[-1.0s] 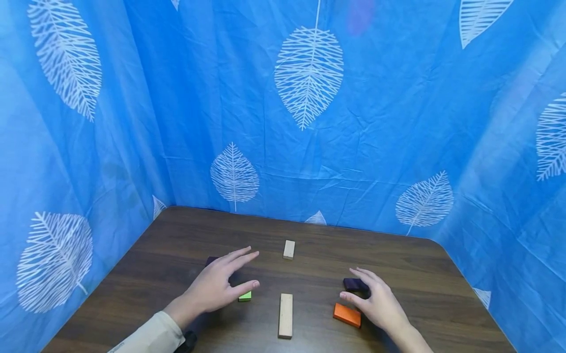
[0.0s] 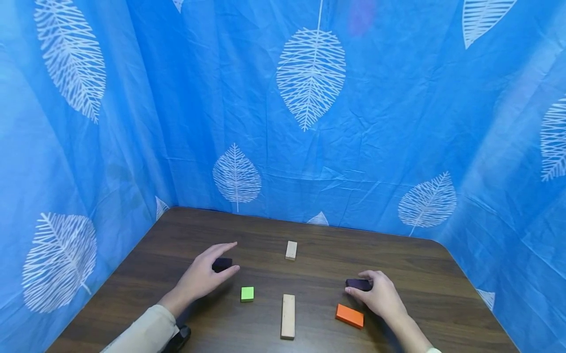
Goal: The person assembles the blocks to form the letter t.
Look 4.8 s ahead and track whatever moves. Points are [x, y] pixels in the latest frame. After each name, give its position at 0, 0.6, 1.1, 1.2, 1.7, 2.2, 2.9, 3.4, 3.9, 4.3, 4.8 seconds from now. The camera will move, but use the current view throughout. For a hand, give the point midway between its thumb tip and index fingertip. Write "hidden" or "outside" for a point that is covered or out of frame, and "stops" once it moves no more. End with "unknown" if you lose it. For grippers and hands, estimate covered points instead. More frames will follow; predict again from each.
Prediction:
dark purple rectangular block: [222, 264] [222, 264] [222, 264] [222, 264] [219, 262] [219, 263] [222, 261] [232, 261] [249, 266] [260, 267] [269, 269]
left hand: [239, 256] [221, 255] [218, 261] [217, 261] [218, 263] [216, 264] [219, 263] [229, 262] [246, 267] [257, 268] [267, 270]

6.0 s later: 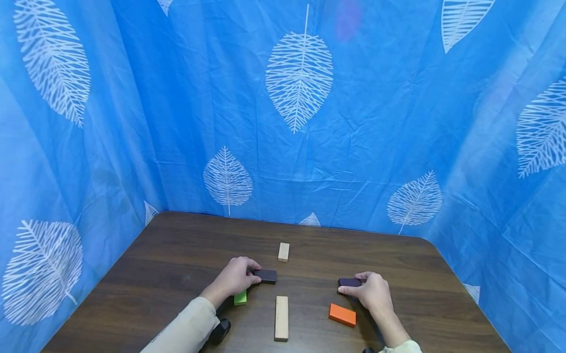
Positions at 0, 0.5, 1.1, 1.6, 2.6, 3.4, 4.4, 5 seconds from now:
dark purple rectangular block: [349, 283] [349, 283] [349, 283] [349, 283] [350, 284] [350, 284] [331, 273] [312, 273]
right hand: [350, 286] [350, 285] [350, 286] [350, 286] [356, 288] [357, 288] [337, 277] [318, 277]

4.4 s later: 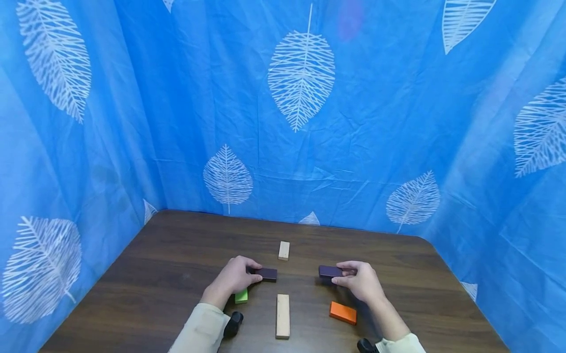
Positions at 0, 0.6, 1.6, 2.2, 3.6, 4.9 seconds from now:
dark purple rectangular block: [331, 272] [312, 271] [294, 276] [289, 275] stops
right hand: [337, 275] [318, 275] [298, 280] [293, 279] stops

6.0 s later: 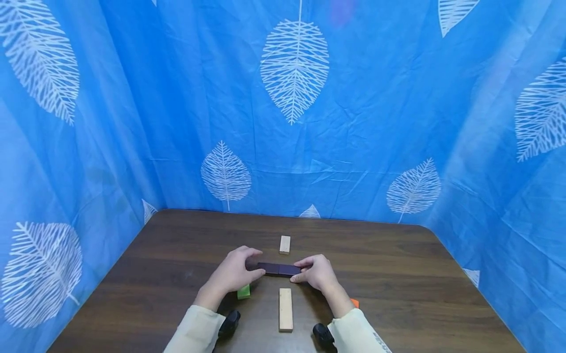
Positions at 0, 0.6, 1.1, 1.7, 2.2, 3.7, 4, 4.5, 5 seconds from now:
long natural wood block: [286, 310] [286, 310] [286, 310] [286, 310] [287, 309] [277, 293] stops
left hand: [266, 265] [290, 304] [288, 309] [287, 313] [288, 313] [279, 296] [279, 295] [278, 294] [274, 285]

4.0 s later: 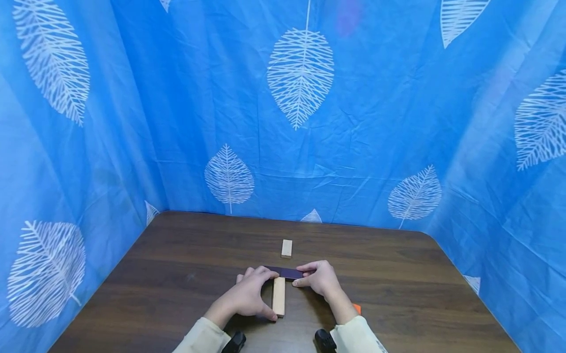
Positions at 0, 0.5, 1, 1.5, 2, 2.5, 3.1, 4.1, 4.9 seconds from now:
left hand: [281, 299] [281, 298] [276, 289] [278, 291] [278, 291] [278, 291] [279, 292] [279, 290] [259, 283]
right hand: [296, 279] [296, 278] [296, 279] [296, 279] [295, 279] [295, 279] [295, 280] [296, 278] [307, 274]

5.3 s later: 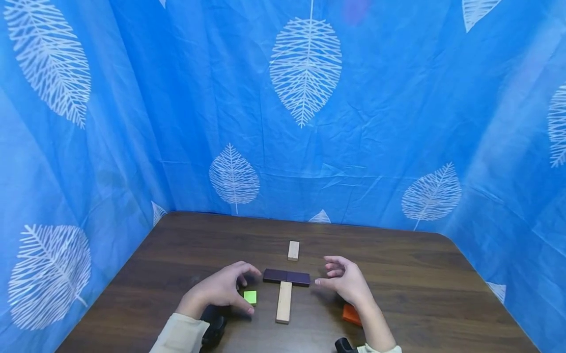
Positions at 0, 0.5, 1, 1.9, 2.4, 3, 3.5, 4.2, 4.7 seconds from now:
small green block: [250, 297] [250, 297] [250, 297] [252, 300] [256, 299] [269, 298] [274, 315] [280, 328] [280, 331]
left hand: [259, 295] [257, 302] [256, 305] [255, 306] [260, 306] [274, 305] [278, 323] [282, 337] [284, 341]
right hand: [321, 272] [323, 273] [320, 278] [318, 283] [319, 283] [317, 285] [312, 284] [304, 281] [303, 280]

